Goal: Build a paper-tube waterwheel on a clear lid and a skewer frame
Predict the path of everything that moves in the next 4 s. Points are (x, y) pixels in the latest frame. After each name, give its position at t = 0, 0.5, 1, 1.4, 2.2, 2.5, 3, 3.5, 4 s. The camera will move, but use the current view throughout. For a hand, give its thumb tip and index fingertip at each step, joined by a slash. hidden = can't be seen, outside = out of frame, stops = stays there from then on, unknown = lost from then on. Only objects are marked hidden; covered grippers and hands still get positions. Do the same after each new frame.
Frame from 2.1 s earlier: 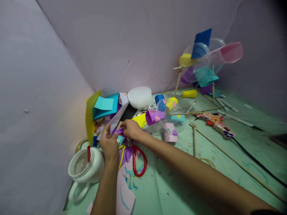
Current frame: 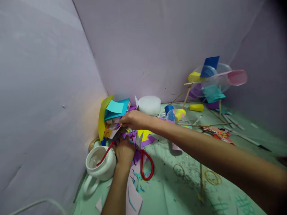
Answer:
pair of wooden chopsticks: hidden outside (256, 160) (265, 169) (276, 170) outside outside outside outside
lavender paper sheet: (121, 125) (132, 131) stops
purple paper sheet: (131, 109) (130, 120) stops
yellow rubber bands: (213, 177) (213, 177) hidden hidden hidden hidden hidden (184, 169) (179, 168)
left hand: (129, 143)/(129, 137) (143, 150)/(142, 154) (256, 169)/(255, 169) (258, 180)/(266, 185) (262, 183)/(277, 193) (230, 175)/(236, 186) (219, 180)/(217, 175) (182, 170)/(182, 177) (176, 180)/(180, 174)
right hand: (124, 125)/(122, 127) outside (256, 149)/(253, 152) (280, 172)/(277, 174) outside outside outside outside outside/(282, 153)

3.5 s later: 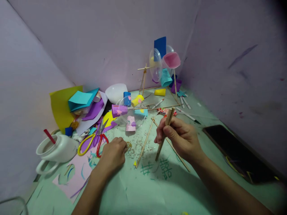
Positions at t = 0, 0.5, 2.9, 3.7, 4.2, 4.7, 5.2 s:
pair of wooden chopsticks: (165, 134) (164, 133) (164, 138) (151, 147) (147, 149) (147, 145) (145, 145)
left hand: (124, 147)/(124, 151) (121, 154)/(127, 150) unknown
right hand: (164, 127)/(160, 129) (166, 122)/(162, 124) (163, 124)/(158, 126) (145, 137)/(143, 131) (146, 140)/(149, 136) (150, 141)/(148, 138) (145, 139)/(148, 141)

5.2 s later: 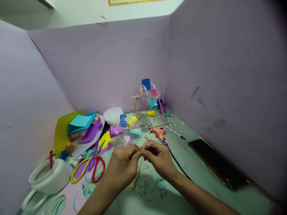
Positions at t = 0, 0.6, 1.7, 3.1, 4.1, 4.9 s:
pair of wooden chopsticks: (140, 156) (136, 157) (138, 155) (157, 148) (144, 157) (142, 153)
V-shaped tied skewer frame: (136, 175) (136, 175) (136, 175) (147, 134) (141, 144) (141, 140)
left hand: (140, 151)/(142, 160) (136, 156)/(132, 167) (137, 157)/(135, 168) (148, 138)/(145, 142) (137, 151)/(137, 155) (138, 148)/(136, 153)
right hand: (140, 151)/(142, 154) (138, 146)/(140, 155) (139, 147)/(136, 144) (160, 137)/(156, 132) (146, 150)/(143, 146) (143, 144)/(141, 140)

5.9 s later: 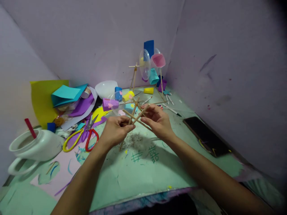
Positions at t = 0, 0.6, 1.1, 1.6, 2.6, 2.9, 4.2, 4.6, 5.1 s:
pair of wooden chopsticks: (138, 118) (138, 113) (140, 112) (145, 112) (147, 114) (143, 114) (139, 115) (138, 116) (138, 114)
left hand: (134, 126)/(132, 128) (132, 125)/(129, 130) (130, 128)/(128, 132) (128, 131)/(125, 135) stops
right hand: (141, 118)/(143, 109) (143, 124)/(138, 121) (143, 120)/(141, 122) (150, 114)/(144, 119) (151, 125)/(145, 121) (153, 125)/(142, 122) (149, 126)/(145, 114) (144, 123)/(139, 109) (144, 116)/(138, 107)

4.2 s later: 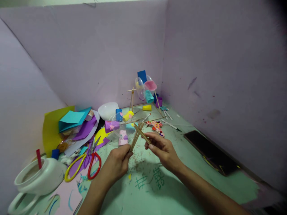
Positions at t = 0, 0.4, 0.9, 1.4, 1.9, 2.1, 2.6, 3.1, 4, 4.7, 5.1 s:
V-shaped tied skewer frame: (138, 131) (139, 131) (140, 130) (141, 132) (143, 131) (142, 131) (141, 131) (141, 131) (141, 136) stops
left hand: (130, 153)/(128, 159) (130, 154)/(127, 159) (131, 154)/(128, 160) (132, 155)/(128, 159) (133, 156)/(130, 160) (132, 155)/(130, 161) (132, 153)/(130, 159) (132, 147)/(130, 143) (144, 127)/(148, 128) (143, 126)/(147, 128) (143, 127)/(146, 129)
right hand: (149, 147)/(144, 136) (144, 145)/(138, 131) (144, 138)/(137, 129) (146, 138)/(140, 131) (148, 142)/(146, 144) (145, 141)/(146, 144) (144, 140)/(141, 141) (144, 141)/(137, 131) (144, 142)/(140, 134) (142, 135)/(139, 132) (142, 135)/(140, 138)

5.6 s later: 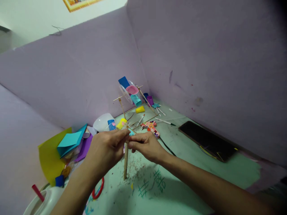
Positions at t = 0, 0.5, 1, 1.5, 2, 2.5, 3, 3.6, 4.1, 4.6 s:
pair of wooden chopsticks: (126, 152) (126, 148) (127, 149) (127, 149) (128, 147) (126, 149) (128, 143) (131, 152) (130, 149) (129, 148)
V-shaped tied skewer frame: (126, 147) (126, 141) (127, 142) (127, 141) (128, 140) (127, 139) (129, 136) (130, 151) (131, 141) (130, 140)
left hand: (126, 138)/(131, 138) (119, 130)/(121, 123) (123, 137)/(127, 129) (123, 149)/(119, 135) unknown
right hand: (129, 145)/(128, 151) (128, 144)/(125, 147) (128, 144)/(127, 149) (128, 144)/(126, 148) (129, 144)/(128, 148) (130, 143)/(128, 149) (129, 144)/(129, 150) (133, 144)/(134, 152) (131, 145)/(130, 151) (130, 143)/(128, 147)

